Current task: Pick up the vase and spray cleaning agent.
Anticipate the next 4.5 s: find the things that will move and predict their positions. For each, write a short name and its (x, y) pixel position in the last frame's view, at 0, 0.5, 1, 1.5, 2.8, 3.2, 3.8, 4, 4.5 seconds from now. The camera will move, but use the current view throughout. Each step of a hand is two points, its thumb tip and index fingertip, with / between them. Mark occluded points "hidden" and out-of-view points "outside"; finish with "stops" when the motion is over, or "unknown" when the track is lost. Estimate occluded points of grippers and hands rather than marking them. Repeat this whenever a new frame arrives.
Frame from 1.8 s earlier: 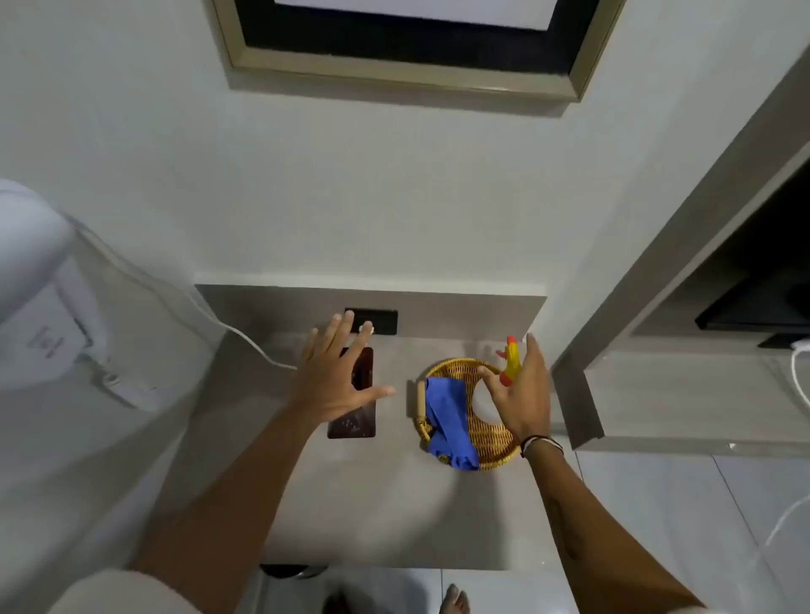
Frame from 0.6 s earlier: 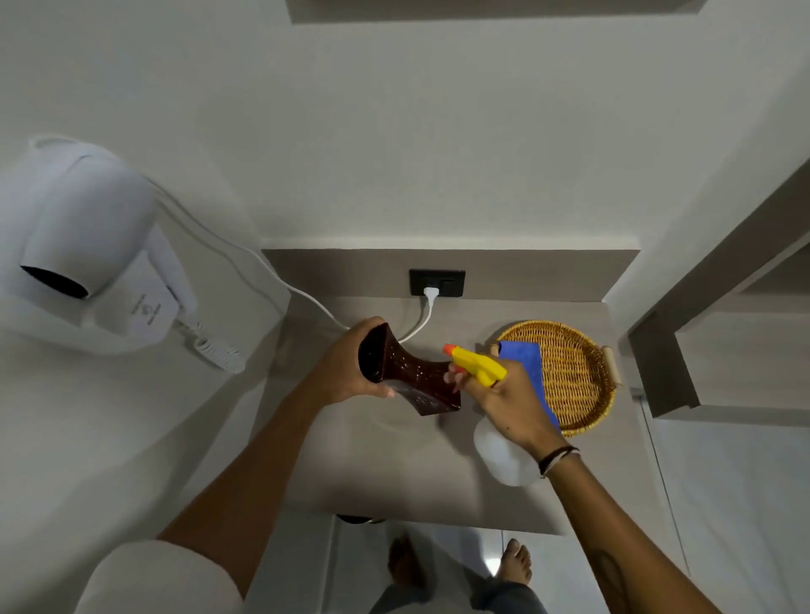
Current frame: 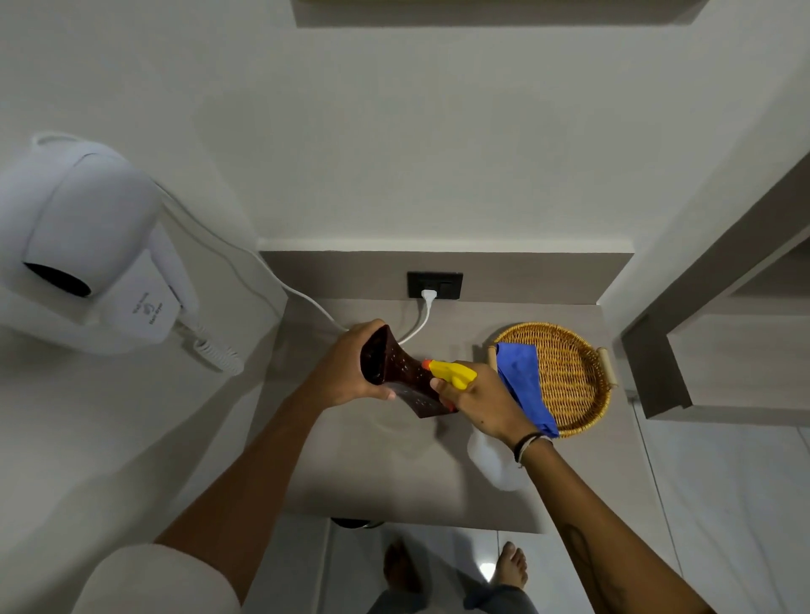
dark red vase: (405, 373) (401, 376) (391, 382) (377, 392) (408, 402) (387, 389) (389, 390) (404, 386) (407, 386)
spray bottle with yellow trigger: (485, 433) (489, 448) (466, 481) (452, 468) (500, 480) (468, 467) (471, 464) (486, 472) (494, 483)
left hand: (397, 398)/(387, 328) (401, 386)/(373, 354) (380, 398)/(358, 353) (362, 428)/(351, 363) (402, 438)/(435, 357) (373, 403)/(375, 333) (380, 406)/(375, 338) (419, 394)/(397, 331) (414, 432)/(426, 333)
right hand: (435, 378)/(431, 357) (440, 391)/(435, 382) (424, 417)/(427, 406) (396, 406)/(396, 391) (465, 411)/(470, 408) (423, 402)/(433, 412) (425, 394)/(434, 403) (444, 402)/(452, 411) (456, 411)/(466, 419)

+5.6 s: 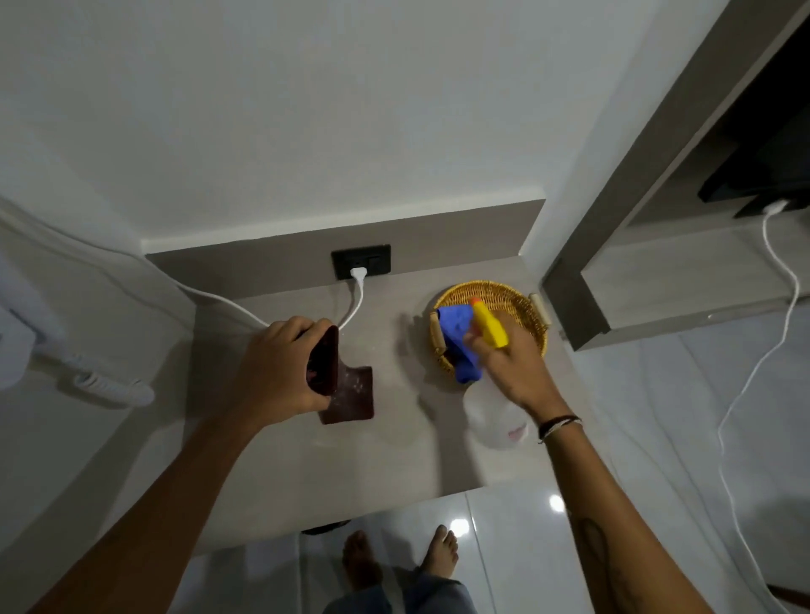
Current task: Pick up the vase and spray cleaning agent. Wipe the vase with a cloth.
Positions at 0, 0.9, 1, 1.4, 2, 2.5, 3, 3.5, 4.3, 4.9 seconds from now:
dark red vase: (340, 381) (362, 369) (361, 367) (363, 369) (357, 377) (339, 376) (337, 378) (343, 378) (335, 376) (335, 394)
spray bottle with yellow trigger: (495, 390) (520, 317) stops
blue cloth: (458, 339) (458, 339) (458, 339) (456, 323) (462, 317) (318, 361) (314, 368) (316, 366) (393, 366) (401, 394)
left hand: (330, 407)/(327, 329) (372, 391)/(351, 318) (373, 391)/(351, 319) (368, 397)/(349, 325) (362, 396)/(338, 323) (321, 401)/(308, 337) (313, 403)/(296, 337) (327, 398)/(307, 334) (314, 406)/(301, 331) (329, 445)/(286, 333)
right hand: (470, 333)/(472, 321) (517, 323)/(552, 302) (518, 349)/(531, 340) (455, 347)/(454, 310) (473, 348)/(478, 304) (342, 402)/(327, 343) (339, 427)/(324, 357) (334, 427)/(323, 354) (402, 408)/(395, 359) (400, 389)/(386, 371)

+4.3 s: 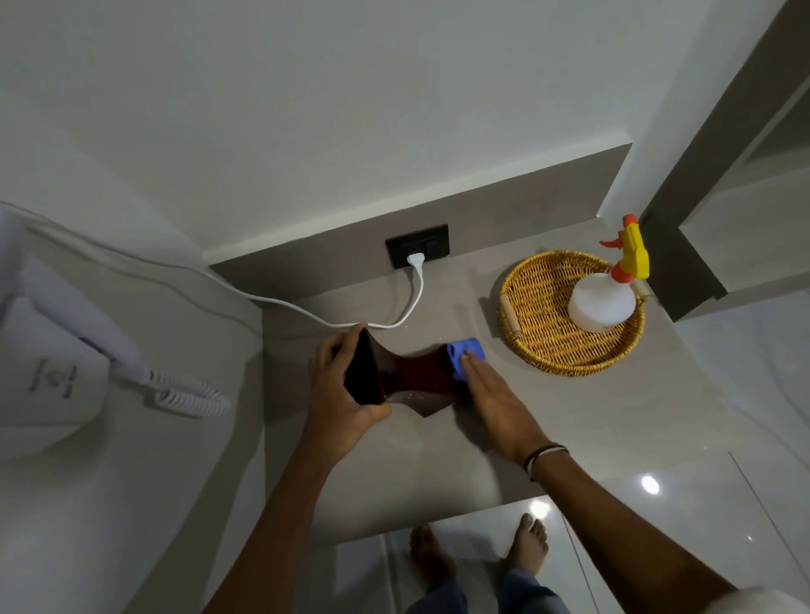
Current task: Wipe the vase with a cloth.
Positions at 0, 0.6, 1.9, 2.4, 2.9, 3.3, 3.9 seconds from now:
dark red vase: (405, 375) (406, 394) (384, 383) (386, 381) (401, 390) (395, 384) (414, 381)
blue cloth: (464, 358) (477, 389) (437, 357) (447, 354) (479, 398) (443, 364) (377, 373)
left hand: (386, 409)/(364, 330) (408, 453)/(349, 333) (378, 424)/(356, 358) (376, 423)/(351, 362) (384, 391)/(332, 323) (385, 422)/(353, 356) (383, 420)/(360, 368)
right hand: (479, 403)/(467, 350) (475, 383)/(458, 364) (459, 418)/(444, 360) (468, 416)/(456, 359) (476, 386)/(458, 365) (456, 392)/(452, 341) (413, 433)/(390, 371)

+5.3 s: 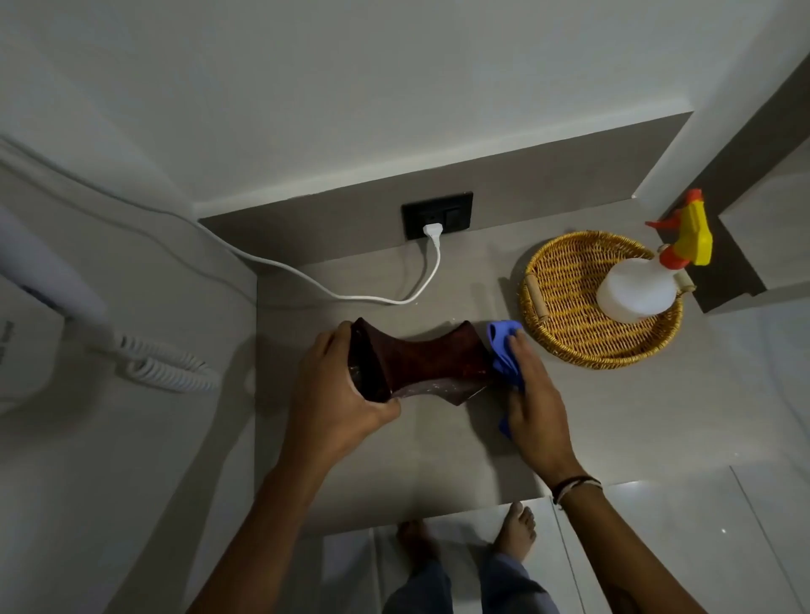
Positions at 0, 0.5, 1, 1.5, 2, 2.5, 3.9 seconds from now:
dark red vase: (420, 362) (420, 365) (420, 365) (432, 366) (410, 365) (415, 365) (457, 332)
blue cloth: (504, 354) (505, 375) (496, 359) (498, 347) (468, 335) (462, 332) (557, 272)
left hand: (402, 405)/(372, 345) (420, 426)/(354, 305) (402, 442)/(346, 320) (414, 415)/(380, 318) (399, 408)/(373, 344) (408, 406)/(381, 350) (508, 378)/(437, 285)
right hand: (521, 403)/(517, 341) (505, 365)/(488, 349) (501, 370)/(500, 320) (507, 380)/(512, 322) (486, 404)/(475, 341) (488, 393)/(467, 332) (547, 317)/(556, 272)

